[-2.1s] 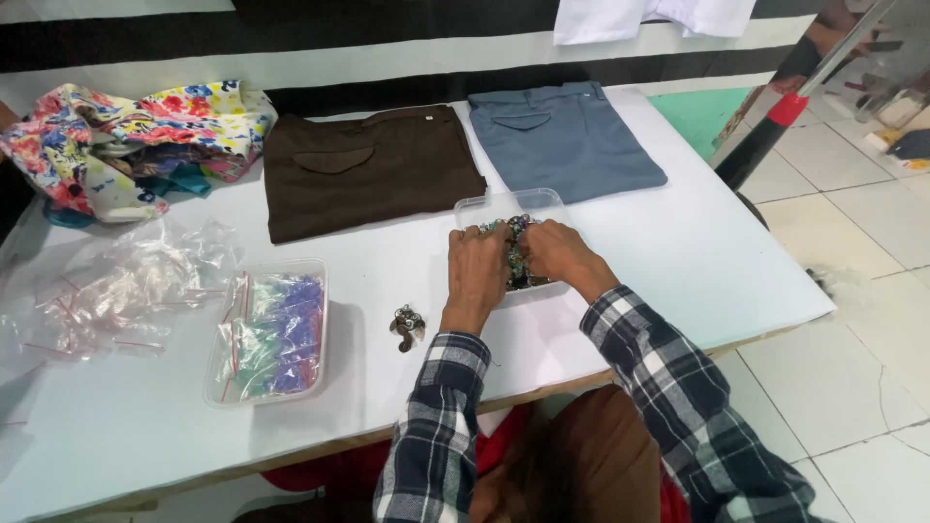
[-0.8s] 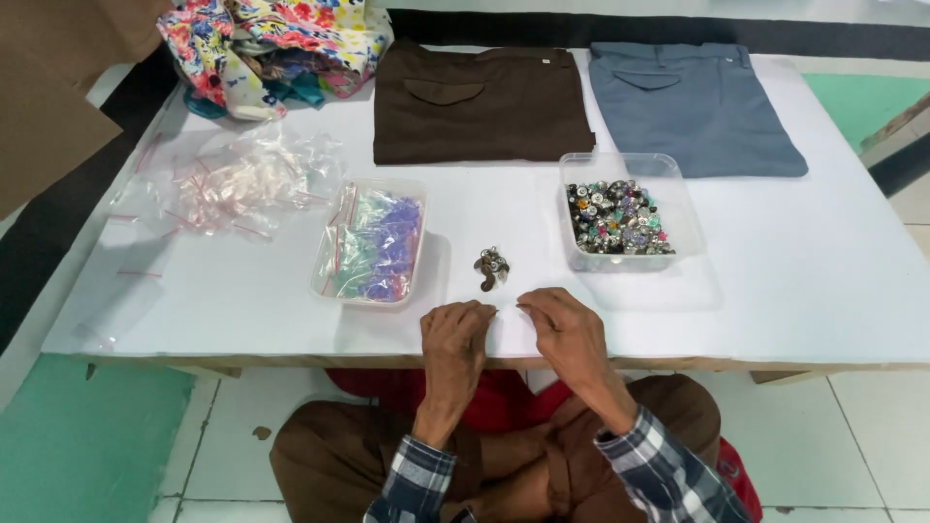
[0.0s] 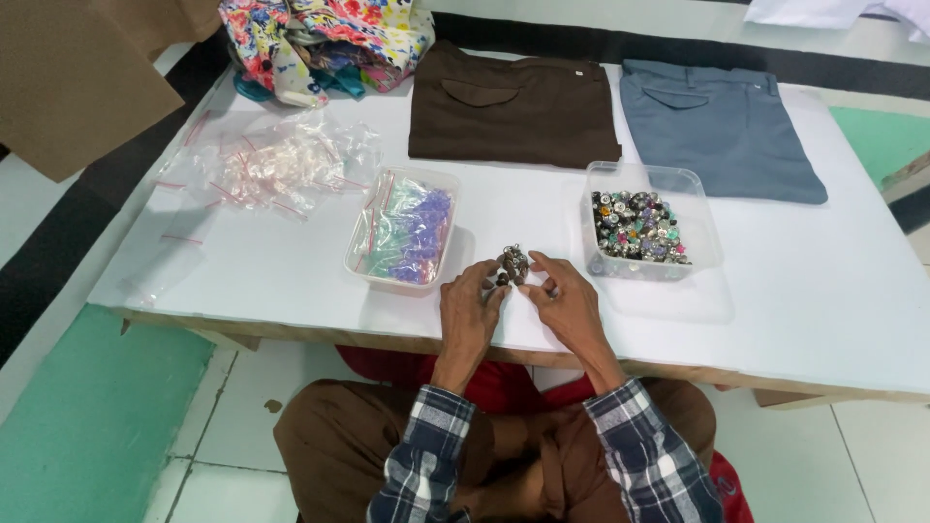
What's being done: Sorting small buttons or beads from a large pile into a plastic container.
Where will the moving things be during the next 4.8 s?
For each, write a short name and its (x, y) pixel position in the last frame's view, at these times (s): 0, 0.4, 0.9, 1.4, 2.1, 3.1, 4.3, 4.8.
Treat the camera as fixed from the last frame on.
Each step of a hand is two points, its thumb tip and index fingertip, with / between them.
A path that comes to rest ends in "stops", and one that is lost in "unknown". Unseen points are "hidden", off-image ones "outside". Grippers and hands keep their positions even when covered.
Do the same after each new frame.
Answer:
small clear zip bag: hidden hidden hidden hidden hidden (257, 224) (329, 344) (522, 288)
left hand: (507, 291)/(499, 265) (501, 285)/(497, 248) (504, 287)/(498, 247) (498, 286)/(498, 251) (494, 294)/(490, 268) (256, 221)/(265, 203) (335, 354)/(332, 340) (516, 307)/(511, 284)
right hand: (527, 288)/(532, 253) (518, 284)/(523, 237) (523, 284)/(524, 240) (522, 285)/(524, 242) (515, 287)/(534, 245) (266, 265)/(271, 208) (347, 346)/(341, 342) (546, 294)/(536, 286)

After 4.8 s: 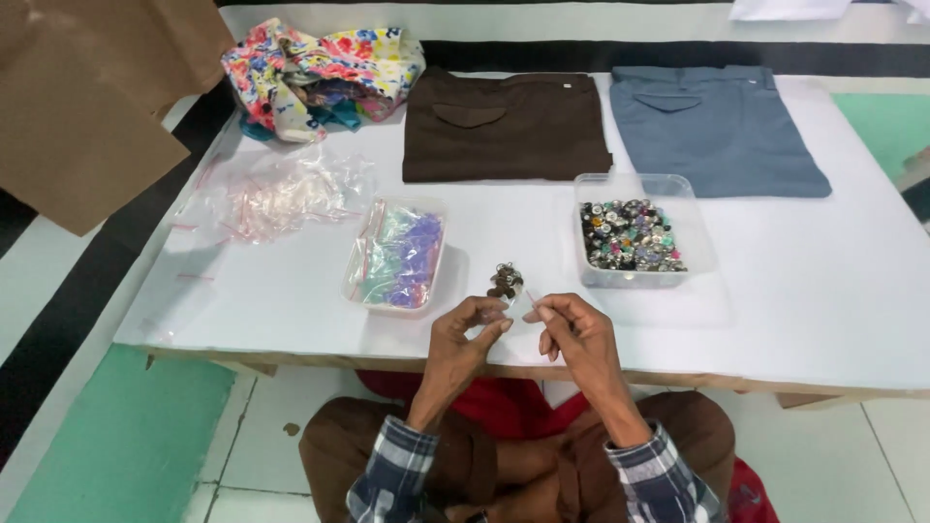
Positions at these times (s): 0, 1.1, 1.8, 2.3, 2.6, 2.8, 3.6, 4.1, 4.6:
small clear zip bag: (517, 307) (514, 295) (519, 290) (522, 282) (522, 303) (523, 291) (504, 295) (505, 290) (537, 282)
left hand: (512, 326)/(506, 303) (522, 301)/(488, 260) (543, 301)/(531, 294) (509, 301)/(507, 306) (529, 307)/(524, 283) (521, 293)/(525, 295) (504, 295)/(502, 292) (501, 296)/(502, 299) (540, 323)/(549, 293)
right hand: (541, 311)/(531, 303) (539, 302)/(540, 301) (545, 305)/(533, 302) (566, 285)/(555, 282) (542, 300)/(533, 298) (538, 286)/(540, 269) (518, 303)/(510, 299) (543, 305)/(518, 299) (560, 292)/(551, 298)

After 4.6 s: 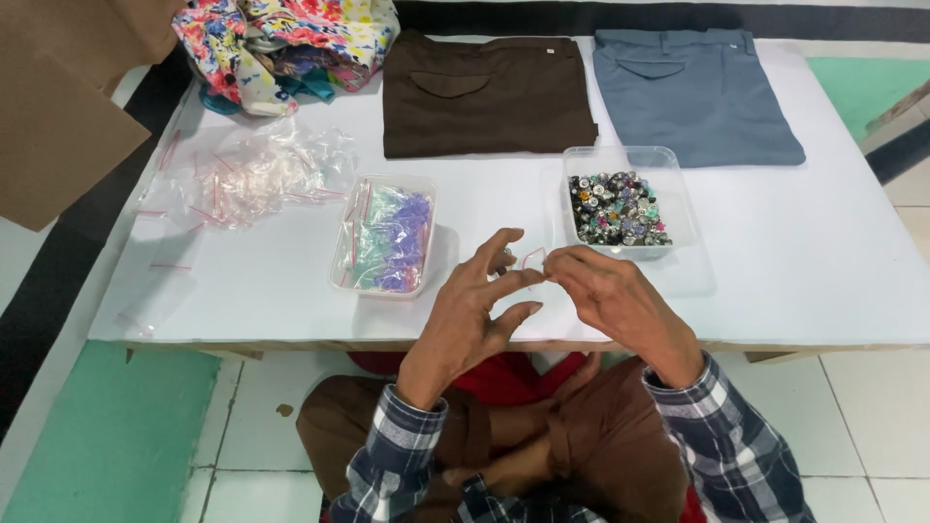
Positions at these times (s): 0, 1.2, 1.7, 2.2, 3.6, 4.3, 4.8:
small clear zip bag: (532, 264) (474, 258) (456, 252) (465, 258) (462, 259) (473, 259) (477, 258)
left hand: (536, 305)/(544, 276) (459, 266)/(472, 265) (447, 267)/(459, 262) (460, 269)/(463, 264) (445, 266)/(452, 256) (460, 264)/(464, 258) (464, 263)/(466, 256)
right hand: (554, 274)/(545, 280) (506, 272)/(488, 239) (513, 268)/(501, 254) (519, 258)/(516, 246) (505, 250)/(485, 236) (513, 248)/(508, 244) (501, 244)/(494, 233)

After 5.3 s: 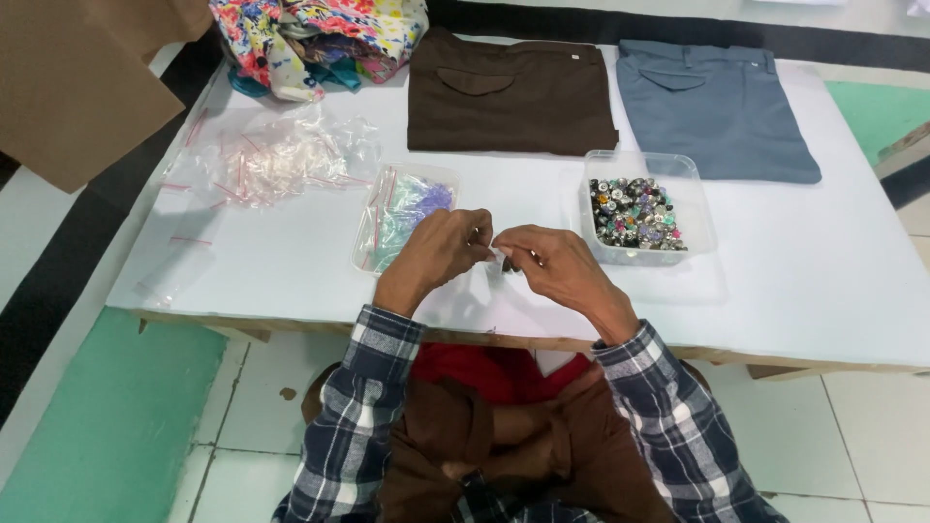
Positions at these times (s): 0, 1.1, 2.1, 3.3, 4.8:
small bunch of dark metallic buttons: (509, 261) (509, 261) (509, 261) (509, 261) (486, 263)
right hand: (508, 250)/(492, 244) (534, 250)/(527, 245) (519, 266)/(514, 247) (510, 253)/(506, 240) (516, 253)/(507, 235)

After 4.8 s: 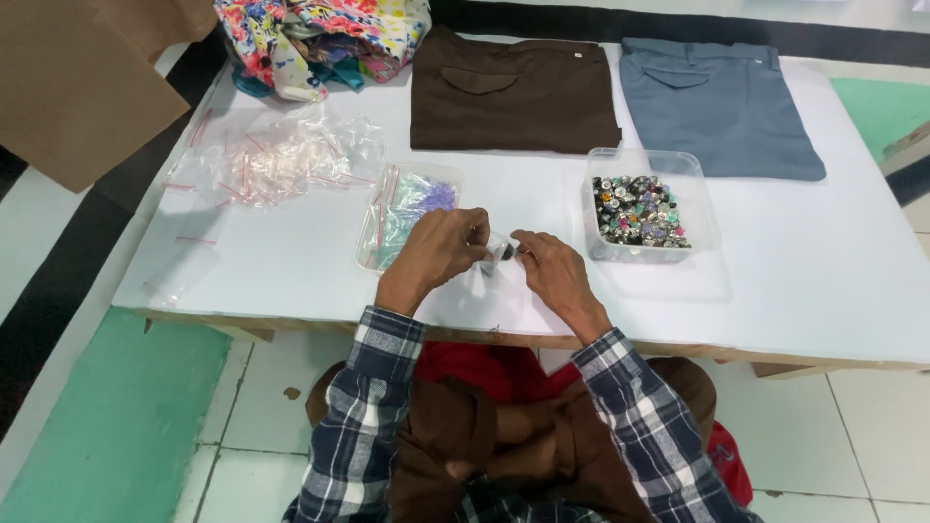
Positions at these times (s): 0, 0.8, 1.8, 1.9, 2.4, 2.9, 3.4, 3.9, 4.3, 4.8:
small bunch of dark metallic buttons: (494, 263) (492, 264) (490, 267) (489, 266) (491, 263) (491, 260) (490, 260) (501, 263) (513, 260) (529, 263)
small clear zip bag: (493, 253) (493, 254) (491, 254) (492, 253) (492, 253) (492, 250) (492, 250) (504, 254) (515, 250) (528, 253)
left hand: (482, 256)/(484, 249) (481, 258)/(483, 248) (480, 257)/(482, 249) (481, 257)/(483, 248) (487, 253)/(489, 244) (486, 252)/(489, 242) (487, 250)/(491, 246) (500, 251)/(499, 245) (516, 246)/(519, 226) (534, 247)/(535, 233)
right hand: (523, 253)/(513, 236) (510, 237)/(504, 217) (510, 256)/(498, 256) (514, 249)/(503, 246) (522, 231)/(524, 212) (528, 232)/(520, 219) (527, 229)/(523, 218) (511, 258)/(516, 213) (530, 250)/(540, 198) (531, 242)/(531, 234)

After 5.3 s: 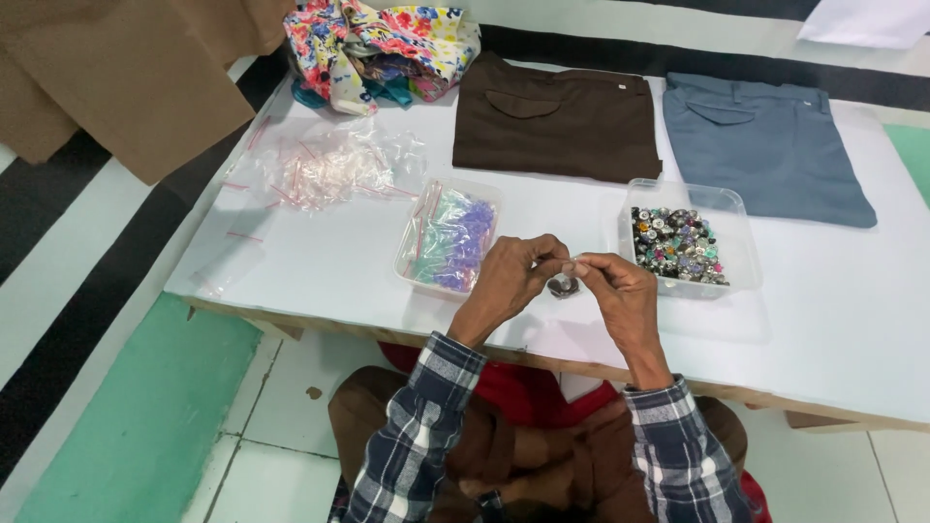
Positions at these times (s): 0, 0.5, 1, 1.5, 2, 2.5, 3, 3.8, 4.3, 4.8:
small bunch of dark metallic buttons: (562, 285) (538, 269) (498, 241) (469, 209) (465, 208) (466, 208) (470, 209) stops
small clear zip bag: (562, 278) (532, 256) (488, 231) (460, 208) (458, 208) (461, 208) stops
left hand: (566, 267)/(571, 266) (524, 234)/(522, 235) (466, 210)/(459, 202) (436, 206)/(426, 178) (434, 216)/(441, 202) (432, 216)/(440, 200) (435, 218)/(444, 202) (649, 235)/(671, 224) (654, 244)/(657, 242) (681, 237)/(696, 229)
right hand: (575, 267)/(573, 258) (545, 272)/(548, 250) (507, 238)/(513, 220) (487, 219)/(485, 196) (481, 228)/(478, 208) (482, 233)/(479, 212) (482, 235)/(481, 211) (681, 226)/(666, 211) (707, 260)/(702, 260) (724, 228)/(711, 208)

